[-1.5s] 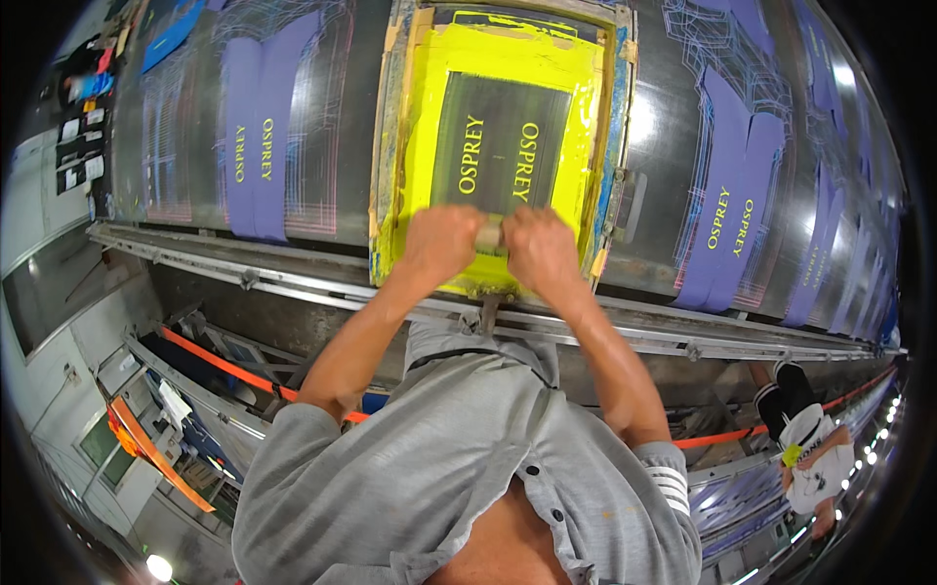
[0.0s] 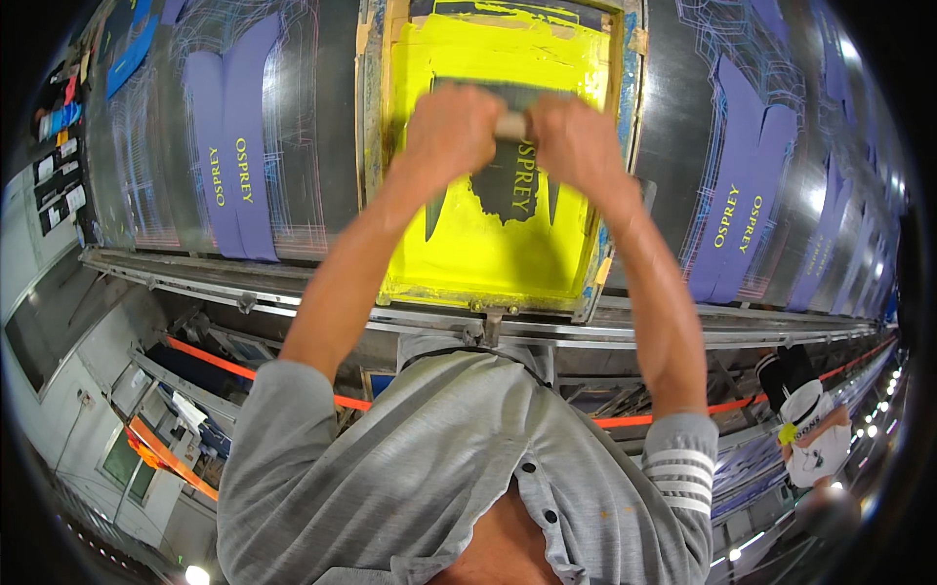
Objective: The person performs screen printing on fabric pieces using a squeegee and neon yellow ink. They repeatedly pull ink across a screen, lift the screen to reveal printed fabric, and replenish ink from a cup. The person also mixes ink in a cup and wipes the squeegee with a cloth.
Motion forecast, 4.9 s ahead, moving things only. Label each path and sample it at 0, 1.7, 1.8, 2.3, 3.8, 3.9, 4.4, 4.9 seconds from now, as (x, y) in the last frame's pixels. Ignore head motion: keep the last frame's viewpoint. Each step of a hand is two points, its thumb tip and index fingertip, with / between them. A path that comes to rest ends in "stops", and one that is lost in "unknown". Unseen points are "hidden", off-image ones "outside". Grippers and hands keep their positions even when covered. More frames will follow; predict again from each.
screen printing frame with yellow ink: (501, 149) (184, 400) (184, 399) (173, 449) stops
wooden-handled squeegee: (511, 129) (210, 447) (207, 442) (142, 378) (222, 475) (216, 463) (148, 393) (219, 461)
left hand: (476, 131)/(497, 121) (194, 442)/(200, 438) (192, 438)/(198, 435) (132, 372)/(137, 363) (208, 467)/(213, 465) (202, 457)/(208, 454) (138, 393)/(143, 385) (208, 456)/(211, 455)
right hand: (548, 136)/(544, 130) (252, 418)/(263, 407) (253, 419)/(263, 407) (158, 402)/(155, 386) (232, 479)/(230, 476) (227, 471)/(227, 467) (163, 407)/(164, 398) (230, 468)/(228, 461)

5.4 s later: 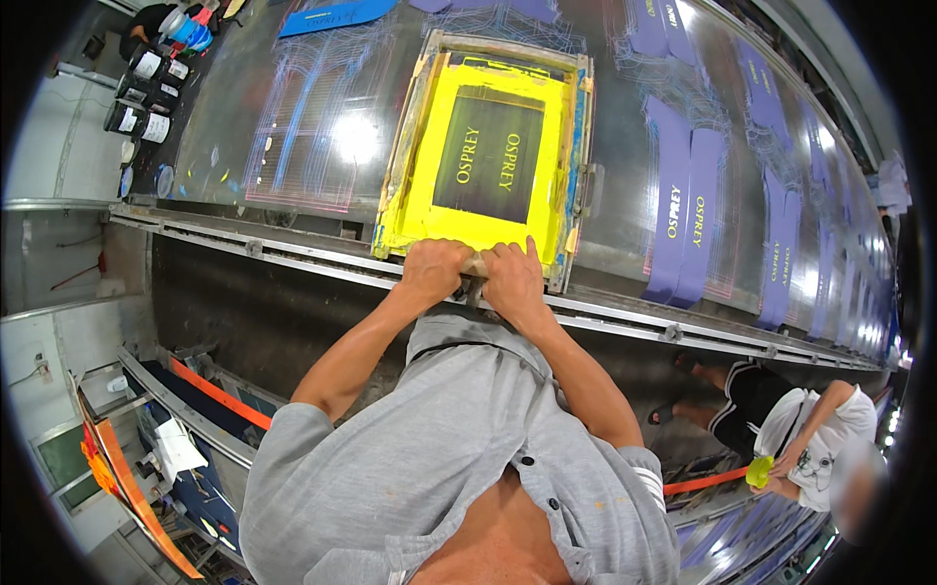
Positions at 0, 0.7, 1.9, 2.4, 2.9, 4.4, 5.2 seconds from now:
screen printing frame with yellow ink: (489, 155) (515, 170) (153, 193) (93, 279) (79, 203) (126, 13) hidden
wooden-handled squeegee: (474, 265) (463, 209) (146, 285) (108, 345) (74, 254) (98, 38) hidden
left hand: (456, 265)/(467, 256) (450, 239)/(439, 205) (151, 301)/(154, 292) (108, 353)/(112, 354) (71, 259)/(75, 257) (96, 41)/(98, 40) unknown
right hand: (494, 276)/(491, 261) (618, 197)/(622, 189) (205, 101)/(212, 101) (91, 220)/(94, 219) (87, 160)/(91, 157) outside outside

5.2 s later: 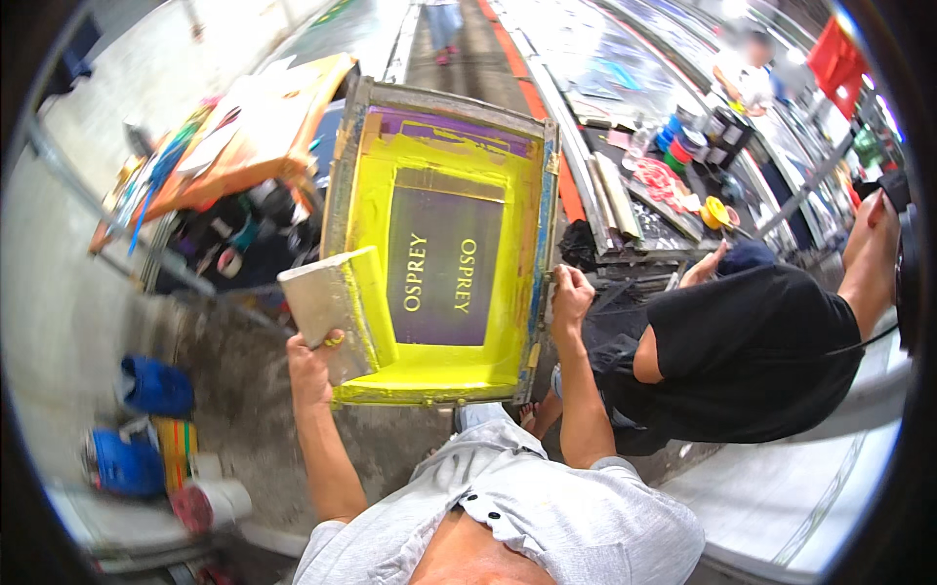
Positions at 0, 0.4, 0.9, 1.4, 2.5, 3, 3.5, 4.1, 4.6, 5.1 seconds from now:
screen printing frame with yellow ink: (441, 252) (482, 160) (519, 91) (622, 133) (620, 149) stops
wooden-handled squeegee: (338, 314) (406, 145) (465, 60) (598, 92) (623, 118) (652, 162) (661, 185) (645, 149) (647, 109) (634, 117)
left hand: (344, 334)/(337, 325) (402, 151)/(400, 152) (459, 59)/(460, 63) (592, 88)/(592, 93) (624, 129)/(620, 125) (645, 155)/(646, 154) (629, 137)/(631, 131) (644, 135)/(648, 130) (639, 101)/(639, 101) (625, 113)/(623, 113)
right hand: (562, 268)/(555, 271) (569, 169)/(567, 172) (574, 88)/(573, 92) (679, 153)/(676, 158) (668, 171)/(666, 172) (662, 167)/(661, 166) (661, 193)/(658, 191) (651, 153)/(649, 152) (657, 115)/(655, 115) (645, 121)/(640, 118)

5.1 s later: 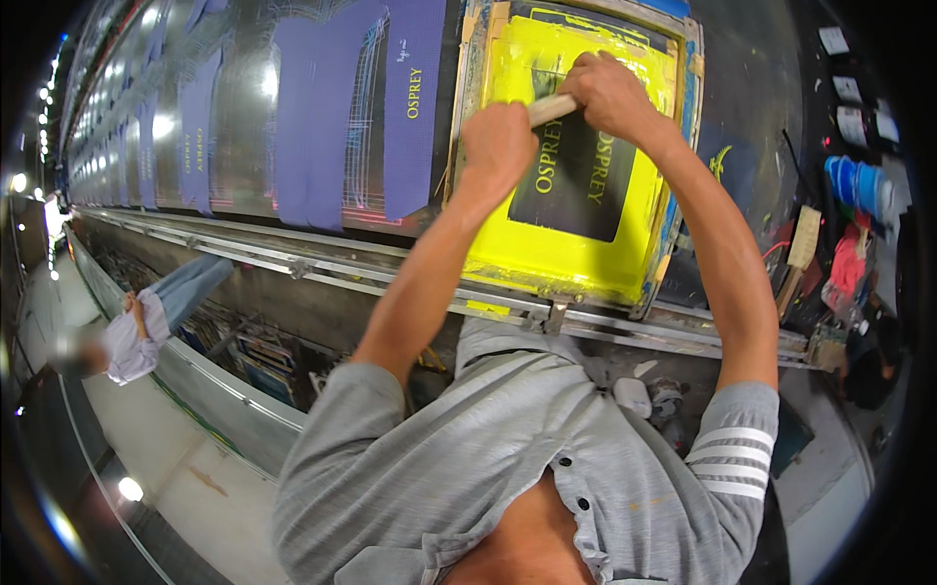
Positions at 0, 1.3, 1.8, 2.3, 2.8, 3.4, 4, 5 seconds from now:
wooden-handled squeegee: (552, 111) (618, 53) (617, 236) (589, 197) (607, 84) (566, 297) (575, 339) (587, 309)
left hand: (520, 128)/(516, 125) (583, 48)/(600, 40) (585, 214)/(595, 206) (548, 188)/(555, 180) (565, 82)/(567, 77) (535, 296)/(552, 280) (555, 350)/(571, 339) (438, 235)/(444, 252)
right hand: (589, 100)/(572, 97) (657, 70)/(652, 64) (639, 261)/(639, 256) (628, 206)/(623, 200) (645, 98)/(640, 94) (596, 308)/(595, 294) (584, 337)/(581, 324) (596, 330)/(605, 311)

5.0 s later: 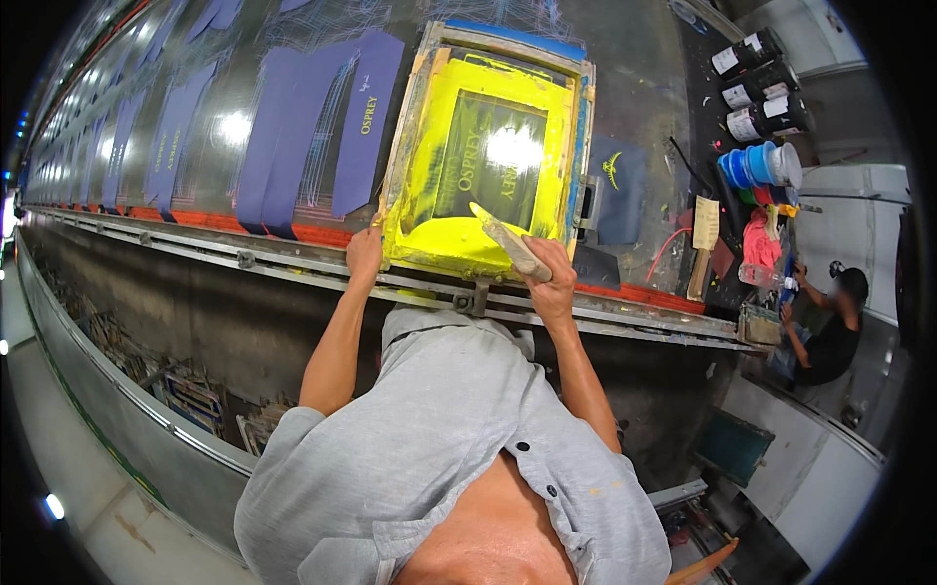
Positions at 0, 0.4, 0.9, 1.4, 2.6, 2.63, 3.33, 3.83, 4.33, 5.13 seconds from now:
wooden-handled squeegee: (511, 244) (495, 232) (481, 226) (495, 230) (514, 213) (513, 212) (535, 216) (583, 223) (629, 194) (619, 188)
left hand: (375, 214)/(378, 240) (400, 202)/(390, 197) (447, 231)/(446, 226) (452, 231)/(456, 229) outside outside outside outside outside (400, 132)/(429, 119)
right hand: (523, 267)/(527, 239) (523, 242)/(527, 238) (593, 163)/(606, 161) (610, 171)/(610, 176) (533, 242)/(541, 230) (533, 242)/(541, 230) (555, 248)/(553, 230) (566, 240)/(583, 223) (617, 206)/(632, 191) (619, 217)/(621, 200)

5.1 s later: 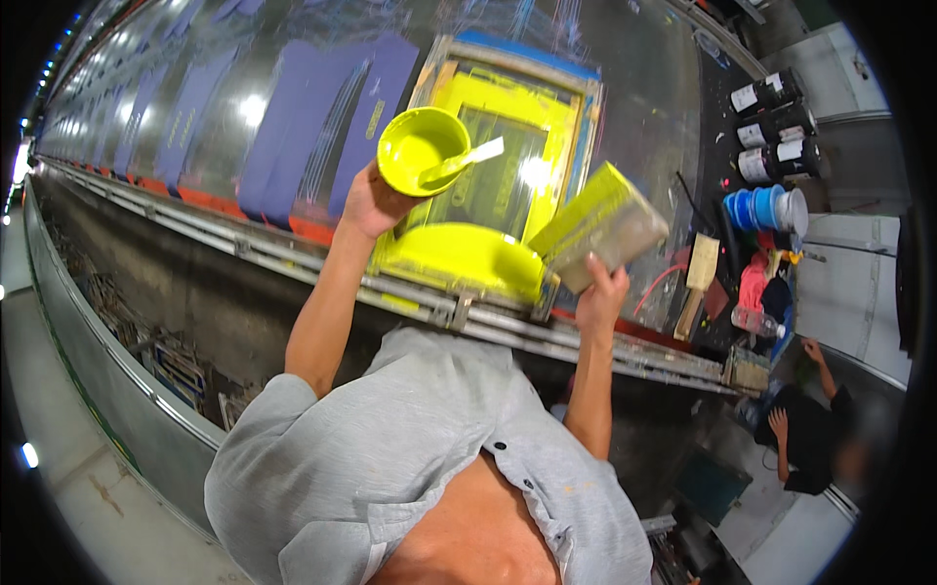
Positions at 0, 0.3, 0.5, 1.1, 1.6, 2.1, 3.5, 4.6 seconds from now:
wooden-handled squeegee: (597, 230) (470, 244) (438, 240) (423, 240) (460, 245) (530, 295) (482, 259) (484, 245)
left hand: (384, 153)/(414, 142) (340, 289)/(362, 280) (325, 310)/(343, 298) (313, 312)/(330, 296) (336, 286)/(359, 278) (393, 254)/(418, 259) (351, 271)/(373, 269) (339, 266)/(359, 259)
right hand: (592, 259)/(599, 242) (494, 268)/(502, 256) (458, 260)/(471, 249) (442, 254)/(452, 240) (479, 264)/(474, 242) (517, 302)/(527, 286) (492, 267)/(495, 249) (492, 247)/(492, 235)

